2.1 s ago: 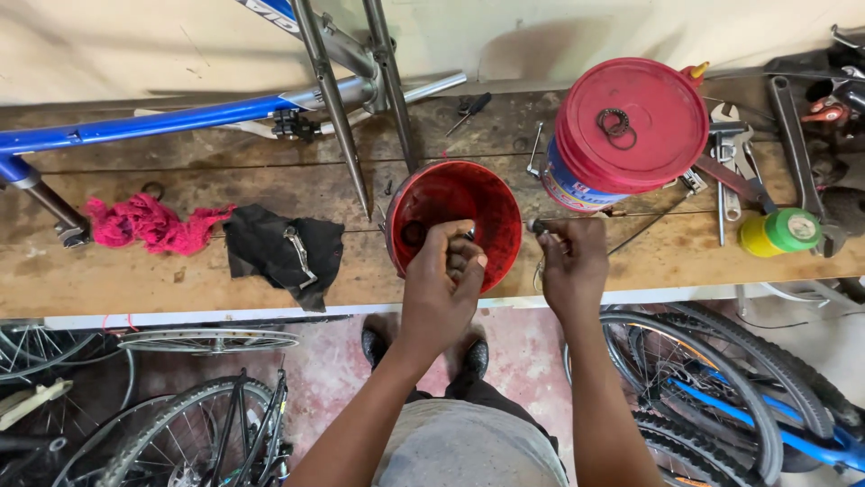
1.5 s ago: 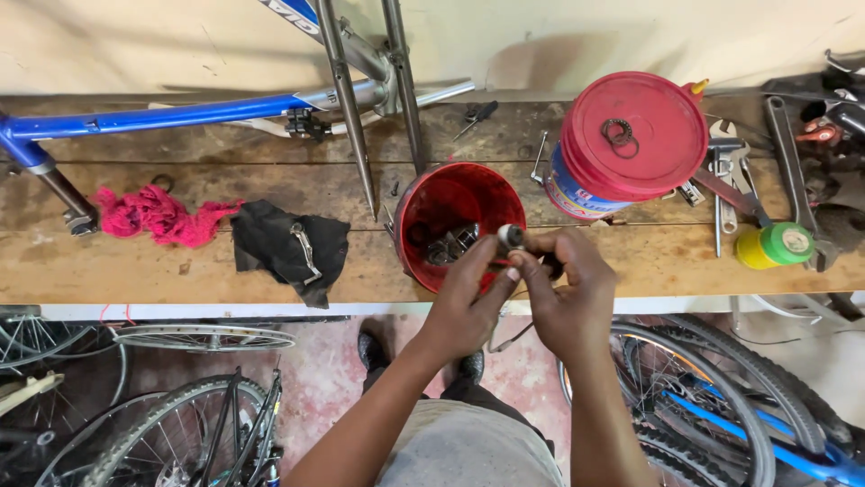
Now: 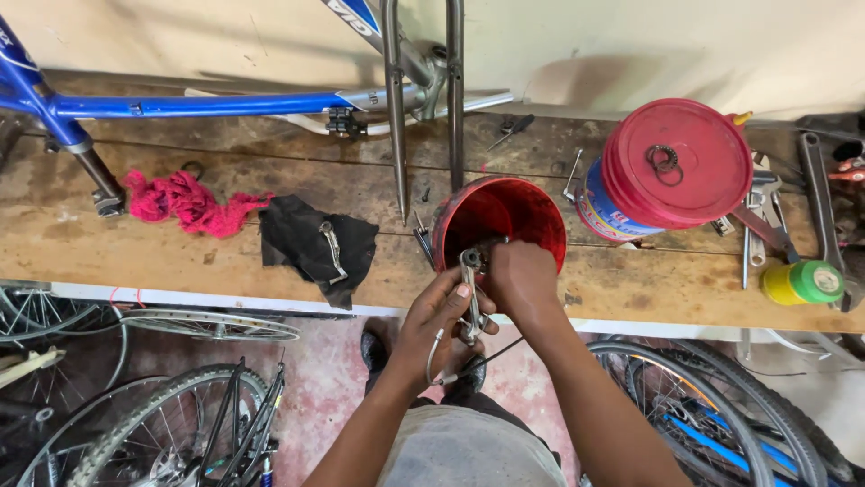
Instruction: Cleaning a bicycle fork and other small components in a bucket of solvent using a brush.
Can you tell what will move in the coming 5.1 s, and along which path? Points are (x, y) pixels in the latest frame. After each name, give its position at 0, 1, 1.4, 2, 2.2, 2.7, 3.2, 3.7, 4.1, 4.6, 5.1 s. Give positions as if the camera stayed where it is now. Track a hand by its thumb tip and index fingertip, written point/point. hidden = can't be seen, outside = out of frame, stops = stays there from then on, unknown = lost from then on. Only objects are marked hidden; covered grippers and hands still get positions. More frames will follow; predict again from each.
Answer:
yellow toothbrush: hidden (527, 265) (523, 258) hidden hidden hidden (555, 272) (539, 275) (535, 270) (520, 285) (525, 272)
silver brake arm with cable: (472, 289) (488, 259) (490, 258) (467, 257) (463, 258) (474, 263) (483, 255) (489, 252) (486, 255) (485, 249) (480, 249)
left hand: (467, 288)/(481, 272) (481, 248)/(490, 232) (487, 248)/(491, 235) (448, 246)/(481, 248) (453, 272)/(482, 250) (471, 274)/(490, 250) (465, 239)/(495, 241) (496, 256)/(505, 254) (482, 278)/(507, 250) (476, 277)/(499, 248) (477, 276)/(479, 240)
right hand: (494, 261)/(501, 272) (546, 293)/(531, 279) (545, 289)/(530, 273) (510, 260)/(508, 251) (502, 261)/(503, 270) (510, 266)/(509, 267) (572, 297)/(566, 277) (564, 303)/(553, 287) (557, 299)/(547, 282) (538, 313)/(527, 299) (539, 294)/(534, 279)

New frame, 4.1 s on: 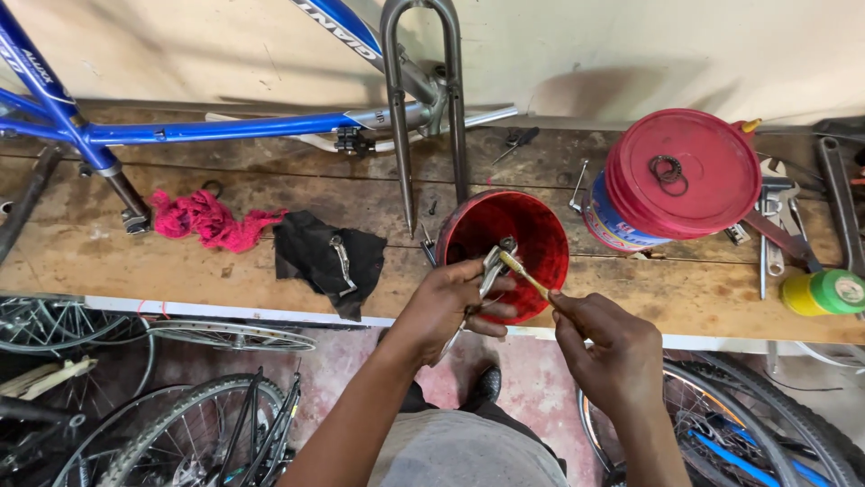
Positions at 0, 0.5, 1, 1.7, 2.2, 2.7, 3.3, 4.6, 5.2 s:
yellow toothbrush: (538, 287) (523, 301) (529, 288) hidden hidden hidden (539, 272) (518, 298) (521, 292)
silver brake arm with cable: (491, 271) (491, 265) (486, 265) (476, 264) (474, 256) (470, 245) (492, 261) stops
left hand: (486, 295)/(511, 266) (481, 293)/(504, 264) (482, 291)/(485, 255) (470, 292)/(464, 249) (469, 290)/(464, 246) (462, 280)/(457, 239) (489, 278)/(493, 242) (475, 280)/(478, 238) (477, 287)/(482, 242)
right hand: (560, 315)/(550, 298) (542, 329)/(530, 315) (544, 310)/(538, 295) (524, 290)/(524, 275) (514, 284)/(518, 283) (517, 278)/(517, 273) (558, 309)/(557, 280) (536, 343)/(530, 314) (536, 336)/(532, 306)

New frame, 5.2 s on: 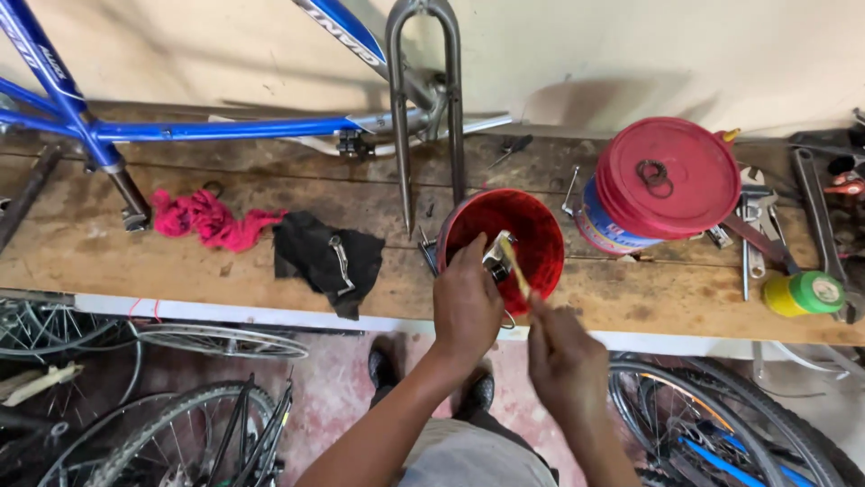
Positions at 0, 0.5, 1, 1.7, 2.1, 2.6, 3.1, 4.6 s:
yellow toothbrush: (522, 280) (522, 273) (547, 267) (532, 242) (537, 238) (540, 264) hidden (547, 282)
silver brake arm with cable: (491, 254) (490, 251) (501, 254) (501, 277) (506, 288) (501, 304) (481, 288) (504, 267)
left hand: (479, 277)/(484, 233) (482, 279)/(483, 232) (479, 276)/(485, 230) (496, 292)/(497, 260) (494, 287)/(499, 272) (486, 319)/(491, 303) (468, 302)/(473, 292) (483, 254)/(489, 248)
right hand: (536, 322)/(532, 293) (538, 311)/(533, 288) (559, 296)/(558, 277) (522, 266)/(523, 266) (527, 272)/(521, 266) (550, 286)/(546, 273) (518, 274)/(518, 270) (571, 325)/(562, 294)

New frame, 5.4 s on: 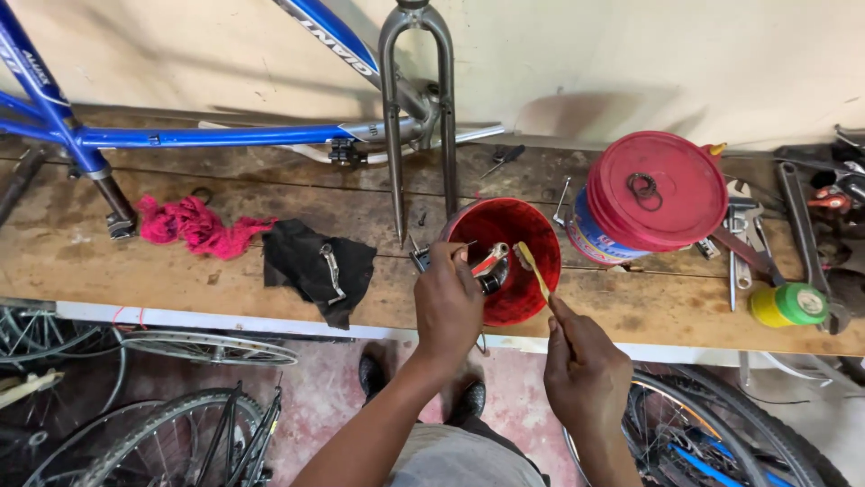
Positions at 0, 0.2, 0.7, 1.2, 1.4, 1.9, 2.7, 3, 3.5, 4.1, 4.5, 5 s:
yellow toothbrush: (543, 284) (526, 284) (527, 282) (502, 296) (523, 286) (509, 291) (544, 280) (540, 279) (534, 277) (526, 275) (520, 274) (501, 295)
silver brake arm with cable: (485, 262) (485, 260) (488, 262) (491, 263) (490, 265) (488, 265) (486, 267) (481, 262) (462, 254) (488, 251) stops
left hand: (461, 254)/(464, 251) (461, 253)/(463, 250) (466, 255)/(468, 250) (468, 255)/(470, 251) (467, 256)/(469, 251) (461, 254)/(462, 251) (458, 261)/(463, 257) (458, 263)/(463, 258) (436, 258)/(443, 251) (465, 247)/(468, 244) stops
right hand: (558, 321)/(552, 295) (544, 329)/(539, 300) (543, 324)/(538, 294) (521, 343)/(514, 311) (538, 326)/(533, 298) (530, 336)/(519, 310) (558, 309)/(550, 288) (504, 297)/(509, 283) (489, 279)/(486, 276) (544, 317)/(541, 291) (532, 320)/(527, 292) (516, 348)/(511, 318)

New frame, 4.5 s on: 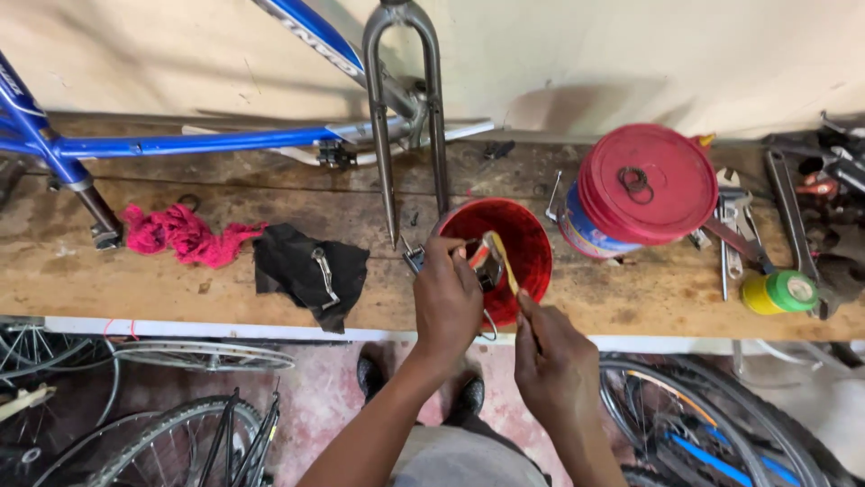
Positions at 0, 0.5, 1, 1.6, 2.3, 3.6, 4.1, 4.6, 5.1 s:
yellow toothbrush: (511, 276) (493, 298) (509, 284) (526, 283) (523, 280) (520, 246) (522, 238) (544, 257) (534, 259)
silver brake arm with cable: (477, 256) (478, 255) (482, 260) (486, 252) (493, 259) (498, 280) (491, 283) (488, 273) (462, 268)
left hand: (458, 253)/(459, 246) (456, 256)/(458, 250) (457, 254)/(458, 246) (456, 245)/(462, 246) (475, 254)/(484, 252) (493, 283)/(484, 273) (498, 296)/(481, 270) (477, 288)/(477, 289) (460, 286)/(467, 292)
right hand: (525, 322)/(519, 294) (510, 350)/(504, 320) (523, 326)/(516, 303) (541, 329)/(537, 307) (533, 324)/(537, 296) (521, 269)/(513, 268) (515, 264)/(512, 264) (558, 285)/(544, 280) (506, 283)/(506, 278)

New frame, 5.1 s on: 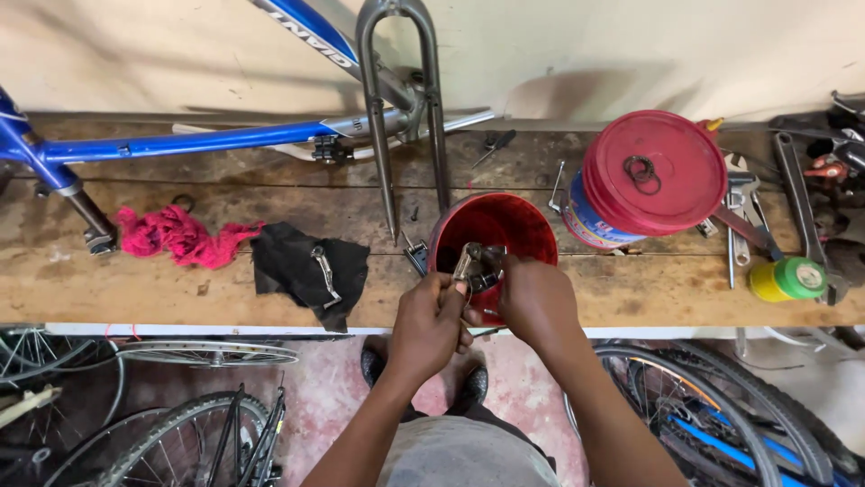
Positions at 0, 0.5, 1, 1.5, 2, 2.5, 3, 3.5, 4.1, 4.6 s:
yellow toothbrush: (536, 259) (525, 262) (515, 265) (516, 283) (532, 295) (521, 308) (512, 288) (511, 264) (509, 263) (516, 258)
silver brake arm with cable: (462, 268) (454, 269) (459, 265) (481, 272) (482, 265) (484, 266) (479, 259) (483, 255) (468, 245) (475, 245)
left hand: (461, 287)/(468, 292) (453, 293)/(460, 293) (462, 284)/(468, 299) (483, 283)/(490, 296) (471, 293)/(475, 286) (473, 282)/(490, 284) (472, 274)/(469, 282) (476, 264)/(491, 277) (463, 257)/(482, 255) (471, 258)/(488, 256)
right hand: (507, 281)/(508, 275) (505, 271)/(504, 279) (529, 292)/(520, 265) (531, 312)/(525, 288) (549, 324)/(541, 303) (536, 329)/(530, 316) (527, 318)/(522, 303) (521, 294)/(518, 277) (521, 290)/(516, 277) (526, 281)/(522, 265)

